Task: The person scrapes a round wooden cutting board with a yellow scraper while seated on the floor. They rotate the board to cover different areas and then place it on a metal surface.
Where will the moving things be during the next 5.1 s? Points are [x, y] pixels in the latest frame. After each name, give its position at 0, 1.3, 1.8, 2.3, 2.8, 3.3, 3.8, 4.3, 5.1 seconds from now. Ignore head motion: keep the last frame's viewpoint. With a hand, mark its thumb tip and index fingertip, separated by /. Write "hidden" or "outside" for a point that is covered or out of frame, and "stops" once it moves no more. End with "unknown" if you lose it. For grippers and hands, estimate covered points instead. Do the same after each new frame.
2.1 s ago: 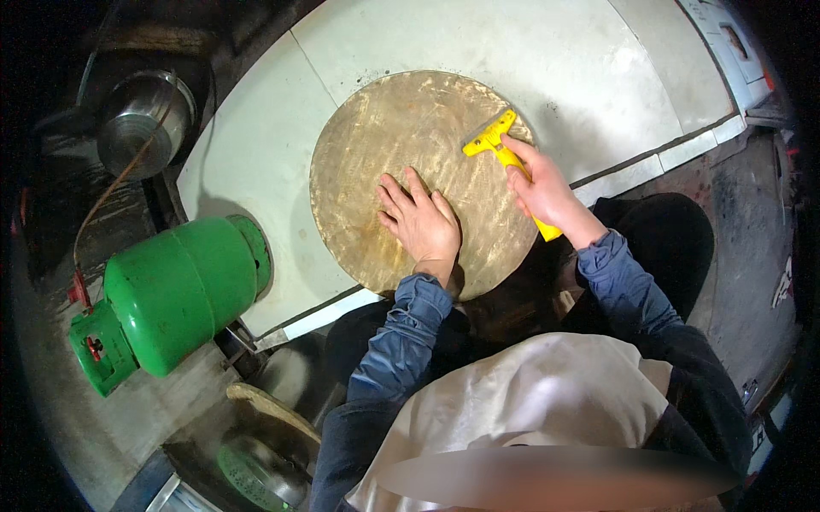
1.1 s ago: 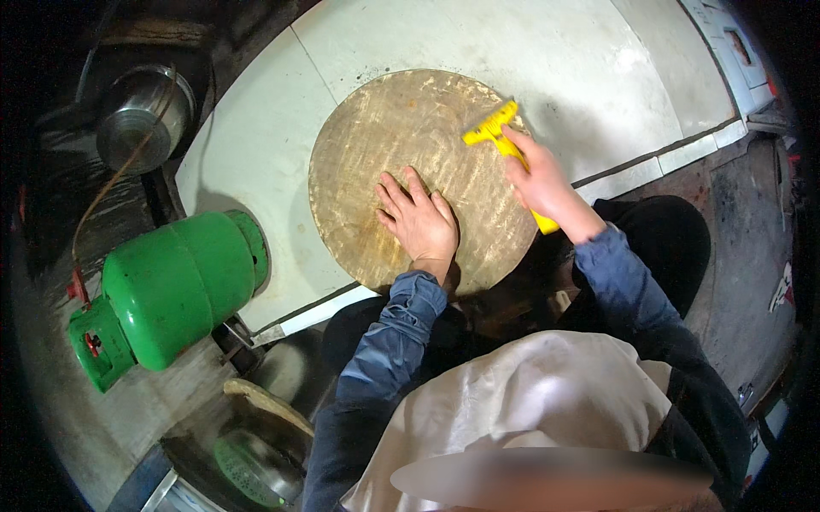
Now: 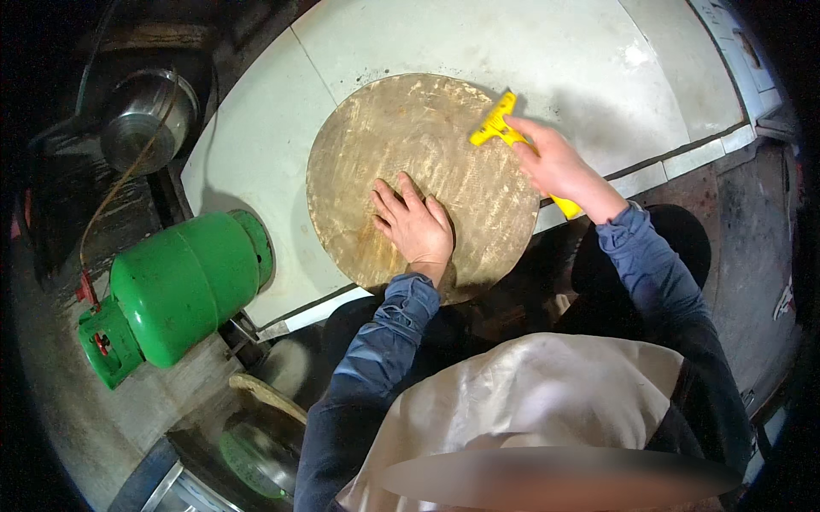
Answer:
round wooden cutting board: [423, 188] [413, 197] [414, 190] [409, 194] [408, 196] [408, 202] [406, 203] stops
yellow scraper: [520, 145] [530, 124] [459, 89] [420, 104] [427, 101] [474, 134] [505, 194] [514, 213] [422, 142]
left hand: [429, 200]/[401, 177] [423, 197]/[387, 180] [401, 195]/[357, 192] [403, 195]/[358, 189] [398, 194]/[359, 185] [397, 195]/[359, 186] [404, 214]/[368, 198] [413, 231]/[375, 219] unknown
right hand: [516, 150]/[506, 124] [531, 125]/[520, 98] [457, 92]/[442, 70] [418, 107]/[407, 82] [416, 101]/[409, 75] [466, 133]/[458, 105] [499, 194]/[490, 164] [511, 217]/[500, 188] [406, 144]/[398, 119]

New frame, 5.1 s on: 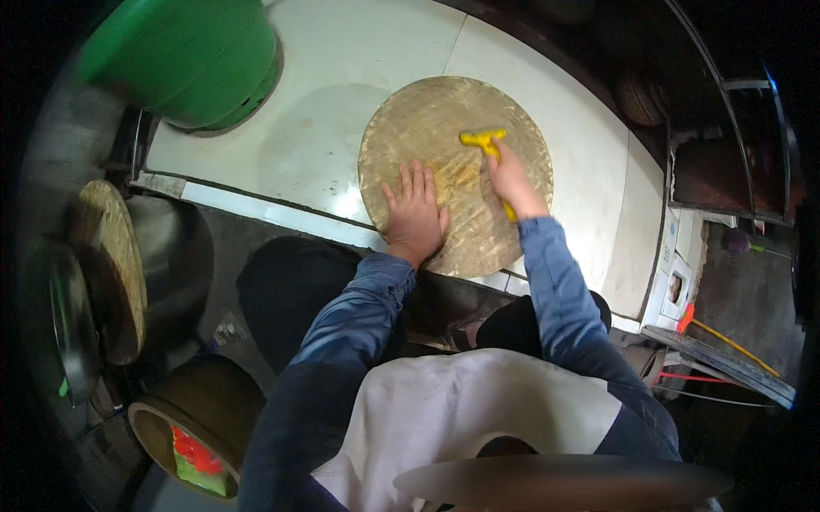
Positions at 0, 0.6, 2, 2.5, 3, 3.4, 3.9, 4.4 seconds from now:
round wooden cutting board: [456, 177] [457, 175] [480, 194] [479, 200] [564, 252] [581, 242] outside outside
yellow scraper: [495, 161] [504, 172] [550, 258] [521, 237] [512, 243] [485, 238] [493, 228] [479, 206]
right hand: [489, 152]/[494, 136] [501, 162]/[507, 146] [540, 252]/[549, 246] [508, 227]/[521, 230] [507, 232]/[506, 231] [501, 212]/[468, 210] [495, 209]/[473, 198] [471, 189]/[458, 183]

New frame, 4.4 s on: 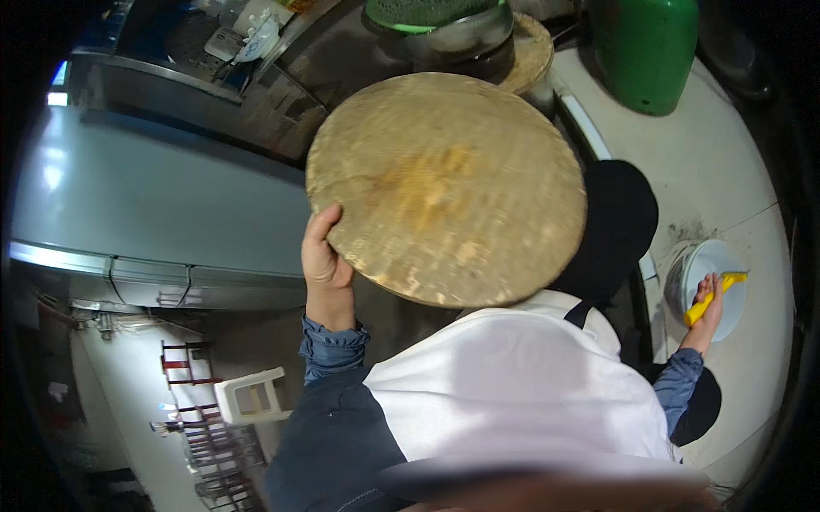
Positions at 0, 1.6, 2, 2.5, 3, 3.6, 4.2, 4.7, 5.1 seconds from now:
round wooden cutting board: [446, 188] [389, 170] [397, 163] [475, 182] stops
yellow scraper: [711, 296] [700, 308] [699, 300] [708, 317] [693, 261] [663, 208] [633, 183] [637, 182] [634, 168]
white plastic bucket: [706, 289] [706, 289] [706, 289] [706, 289] [706, 289] [708, 279] [722, 256] [717, 249] [699, 245]
left hand: [334, 210]/[343, 189] [437, 206]/[418, 183] [428, 199]/[406, 178] [505, 182]/[506, 164] [638, 246]/[647, 234] [639, 226]/[638, 240] [608, 204]/[612, 220] [608, 202]/[613, 217] [601, 182]/[609, 199]
right hand: [719, 278]/[713, 271] [700, 292]/[695, 295] [700, 286]/[694, 287] [717, 304]/[709, 303] [695, 256]/[681, 254] [685, 290]/[673, 287] [698, 297]/[702, 299] [697, 286]/[687, 280] [686, 276]/[676, 263]

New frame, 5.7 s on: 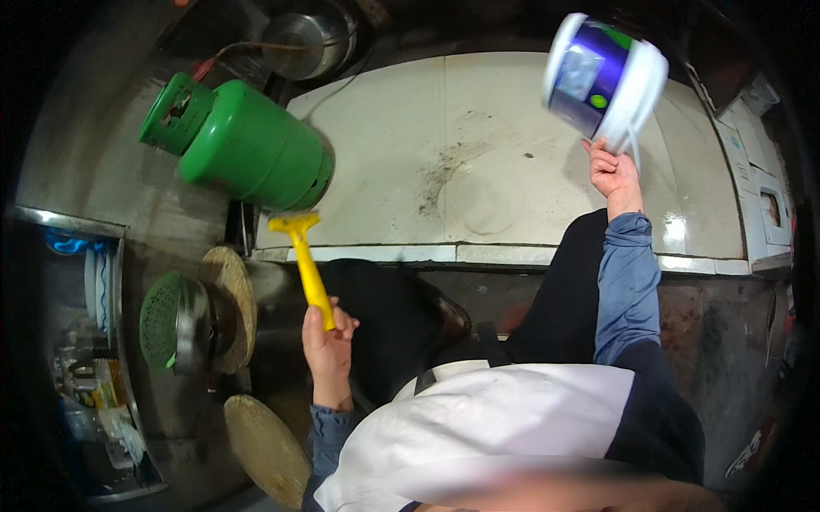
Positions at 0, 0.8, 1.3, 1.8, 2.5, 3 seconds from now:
yellow scraper: [307, 266] [401, 242] [444, 232] [371, 266] [340, 403] [342, 372]
white plastic bucket: [603, 84] [460, 143] [436, 170] [343, 183] [325, 359] [343, 366]
left hand: [311, 308]/[334, 300] [411, 280]/[421, 281] [391, 268]/[412, 274] [335, 275]/[347, 255] [327, 407]/[338, 403] [355, 387]/[363, 381]
right hand: [600, 145]/[583, 139] [502, 172]/[502, 180] [492, 186]/[488, 177] [468, 199]/[457, 185] [473, 234]/[465, 232] [495, 230]/[489, 230]

